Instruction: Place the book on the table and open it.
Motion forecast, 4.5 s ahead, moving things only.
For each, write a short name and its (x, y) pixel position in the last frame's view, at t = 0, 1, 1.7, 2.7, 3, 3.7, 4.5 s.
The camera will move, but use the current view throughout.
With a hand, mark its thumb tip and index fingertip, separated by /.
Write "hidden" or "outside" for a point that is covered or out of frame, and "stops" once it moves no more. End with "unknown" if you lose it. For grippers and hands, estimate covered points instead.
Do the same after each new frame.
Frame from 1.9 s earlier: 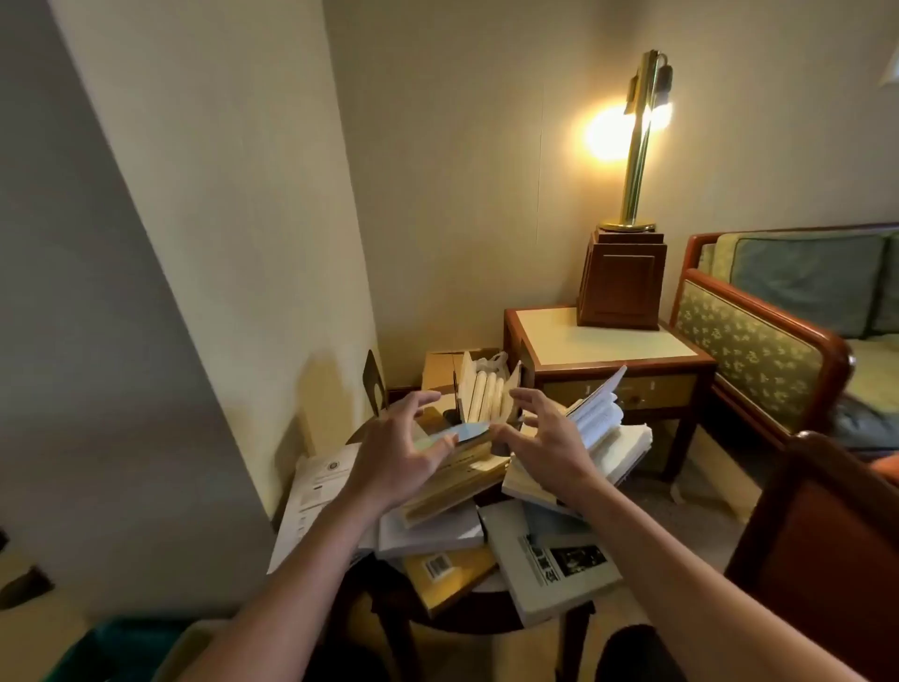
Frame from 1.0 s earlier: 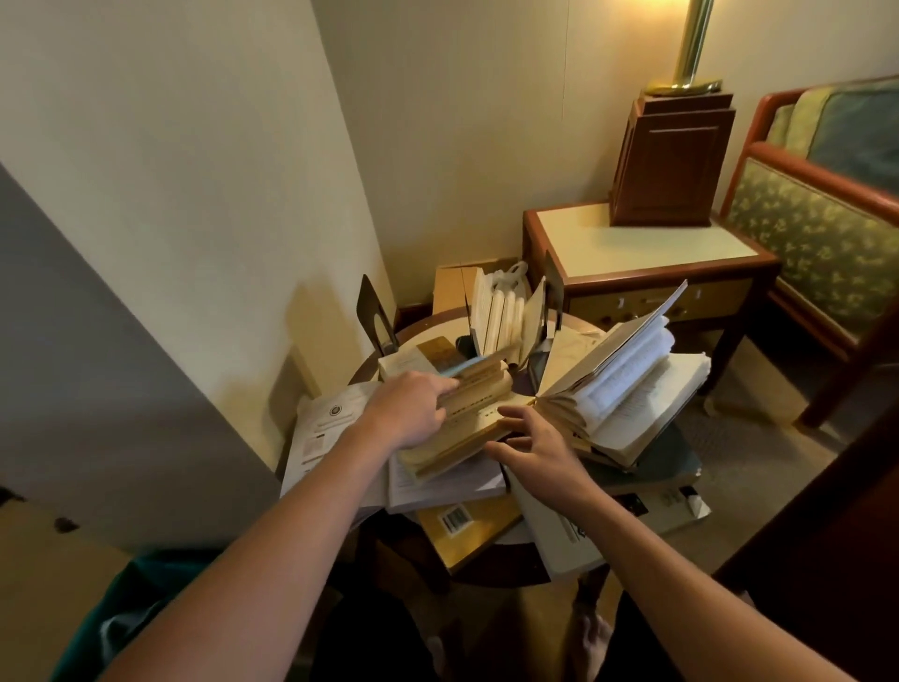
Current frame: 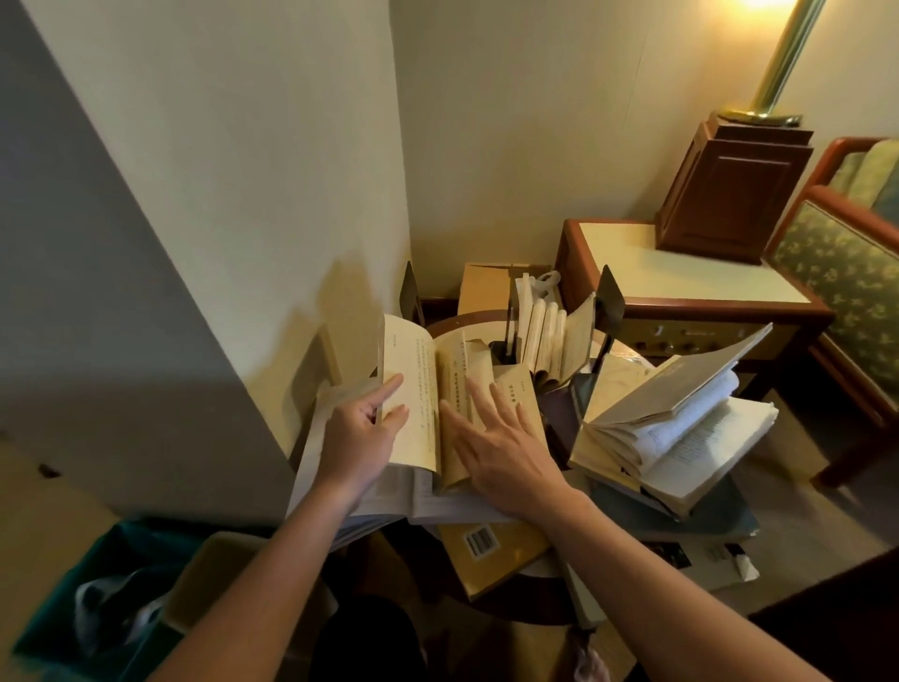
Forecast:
blue paperback with yellowed pages: (441, 411) (430, 420) (423, 410) (438, 430) stops
left hand: (402, 403)/(399, 371) (387, 439)/(363, 410) (377, 420)/(358, 400) (406, 416)/(396, 390) (404, 447)/(396, 416) (399, 436)/(393, 404) (413, 442)/(358, 438)
right hand: (449, 438)/(442, 394) (445, 476)/(460, 388) (386, 455)/(396, 397) (414, 443)/(419, 392) (415, 443)/(419, 393) (416, 442)/(420, 392) (420, 437)/(429, 387)

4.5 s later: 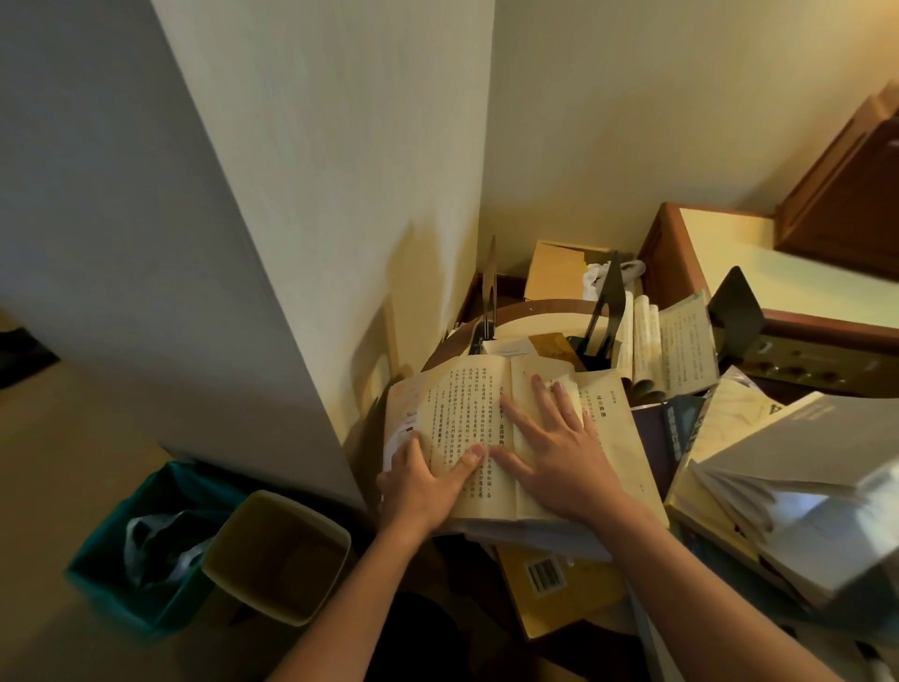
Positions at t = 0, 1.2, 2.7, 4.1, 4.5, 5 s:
left hand: (480, 448)/(415, 428) (466, 441)/(440, 374) (472, 404)/(455, 376) (466, 422)/(452, 390) (473, 455)/(423, 427) (472, 444)/(409, 441)
right hand: (490, 445)/(505, 386) (569, 430)/(576, 388) (491, 437)/(499, 382) (489, 436)/(499, 381) (492, 439)/(505, 381) (509, 454)/(533, 391)

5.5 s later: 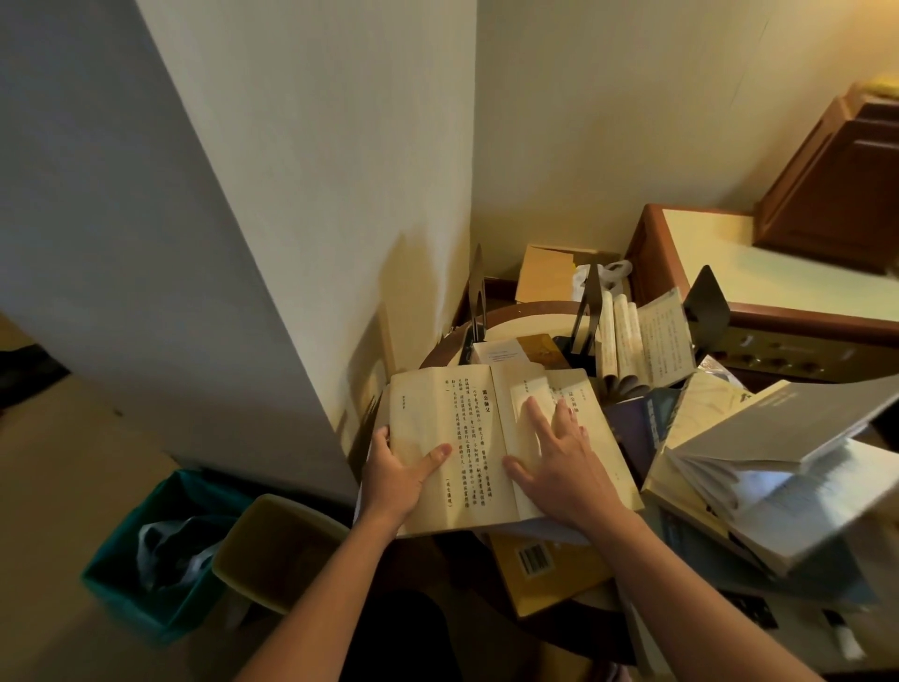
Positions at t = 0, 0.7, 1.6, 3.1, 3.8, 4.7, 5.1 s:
left hand: (451, 445)/(398, 422) (443, 427)/(415, 373) (442, 434)/(407, 379) (451, 484)/(444, 443) (463, 484)/(456, 443) (461, 445)/(445, 404) (453, 448)/(420, 410)
right hand: (502, 454)/(530, 391) (538, 424)/(546, 384) (478, 445)/(482, 391) stops

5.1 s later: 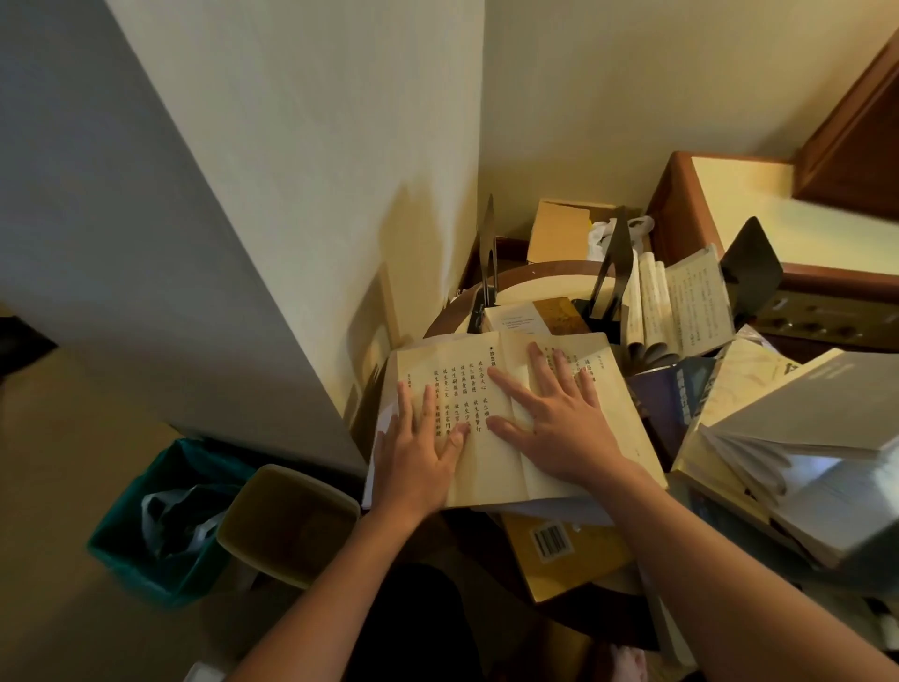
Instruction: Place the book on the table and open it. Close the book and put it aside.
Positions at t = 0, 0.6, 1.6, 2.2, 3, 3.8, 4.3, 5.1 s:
blue paperback with yellowed pages: (511, 418) (510, 419) (525, 396) (509, 429) (547, 431) (588, 451) (588, 448) (559, 472)
left hand: (463, 424)/(426, 381) (447, 427)/(423, 382) (439, 395)/(419, 297) (475, 417)/(447, 311) (528, 420)/(496, 374) (588, 406)/(551, 310) (586, 392)/(536, 305) (516, 377)/(501, 325)
right hand: (489, 416)/(495, 360) (492, 418)/(503, 358) (589, 396)/(613, 354) (592, 417)/(607, 337) (596, 435)/(621, 351) (664, 357)/(648, 309) (654, 375)/(631, 334) (612, 430)/(594, 369)

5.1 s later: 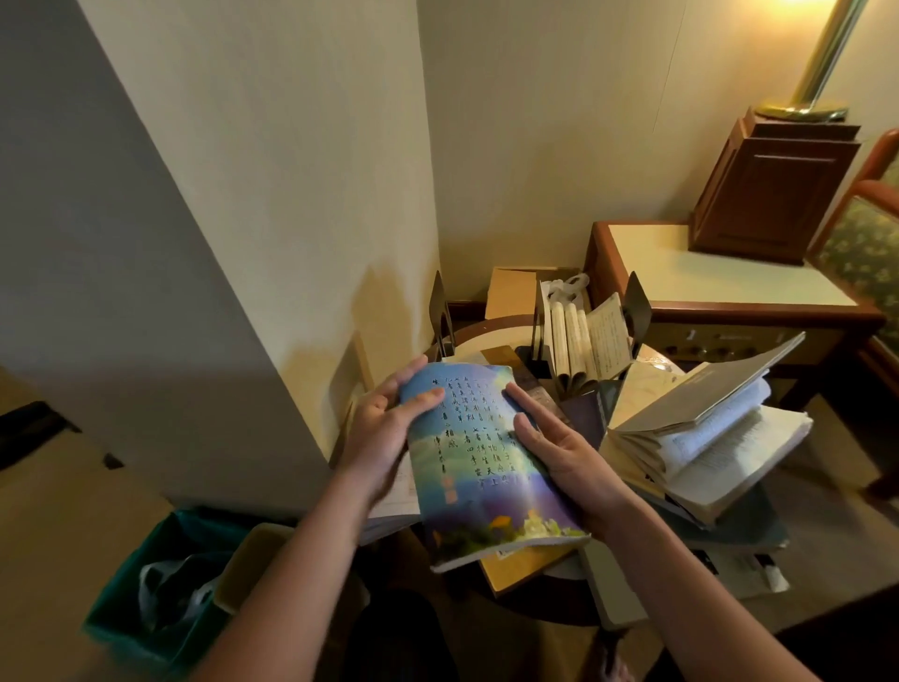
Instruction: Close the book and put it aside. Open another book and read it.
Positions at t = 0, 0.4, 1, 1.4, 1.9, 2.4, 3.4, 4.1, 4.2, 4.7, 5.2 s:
blue paperback with yellowed pages: (485, 461) (479, 438) (419, 368) (428, 347) (424, 327) (434, 308) (463, 325) (472, 318) (465, 316) stops
brown book with white barcode band: (501, 361) (501, 361) (502, 397) (508, 399) (509, 414) (510, 424) (521, 414) (518, 418) stops
left hand: (446, 395)/(436, 362) (435, 378)/(451, 352) (397, 331)/(414, 302) (402, 318)/(417, 285) (396, 306)/(407, 269) (410, 283)/(422, 247) (450, 307)/(458, 275) (474, 319)/(463, 275) (474, 326)/(462, 279) (542, 370)/(522, 326) (786, 414)/(792, 399)
right hand: (515, 425)/(506, 387) (489, 395)/(483, 352) (481, 417)/(533, 379) (474, 436)/(526, 383) (467, 465)/(528, 398) (477, 442)/(528, 403) (485, 419)/(518, 384) (485, 418)/(519, 385) (486, 416)/(521, 384) (561, 379)/(599, 327) (812, 411)/(837, 385)

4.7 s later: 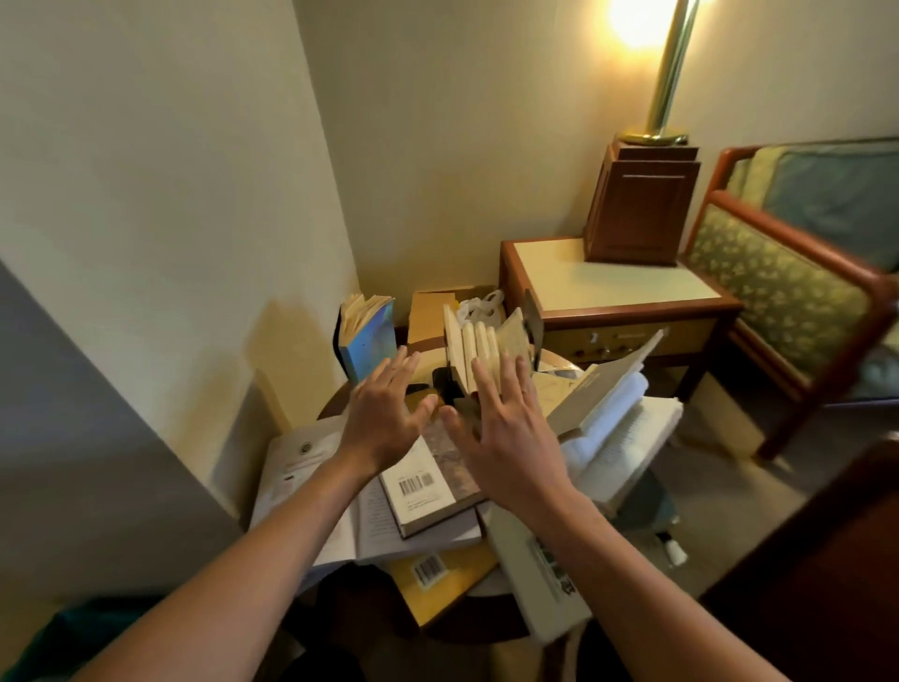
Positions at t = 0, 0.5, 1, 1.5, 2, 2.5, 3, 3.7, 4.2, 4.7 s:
gray paperback with white pages: (615, 422) (615, 422) (601, 422) (581, 424) (567, 425) (569, 425) (564, 424) (557, 429) (563, 434) (565, 439)
left hand: (437, 394)/(417, 353) (641, 407)/(646, 392) (607, 408)/(620, 384) (558, 416)/(558, 382) (539, 442)/(536, 405) (533, 439)/(531, 403) (525, 436)/(526, 401) (504, 447)/(500, 404) (530, 438)/(517, 401) (530, 435)/(523, 410)
right hand: (445, 403)/(479, 348) (662, 400)/(682, 374) (627, 447)/(637, 427) (655, 449)/(643, 419) (598, 415)/(606, 380) (578, 500)/(578, 406) (569, 469)/(590, 402) (555, 432)/(551, 394) (541, 432)/(542, 389) (543, 431)/(544, 392)

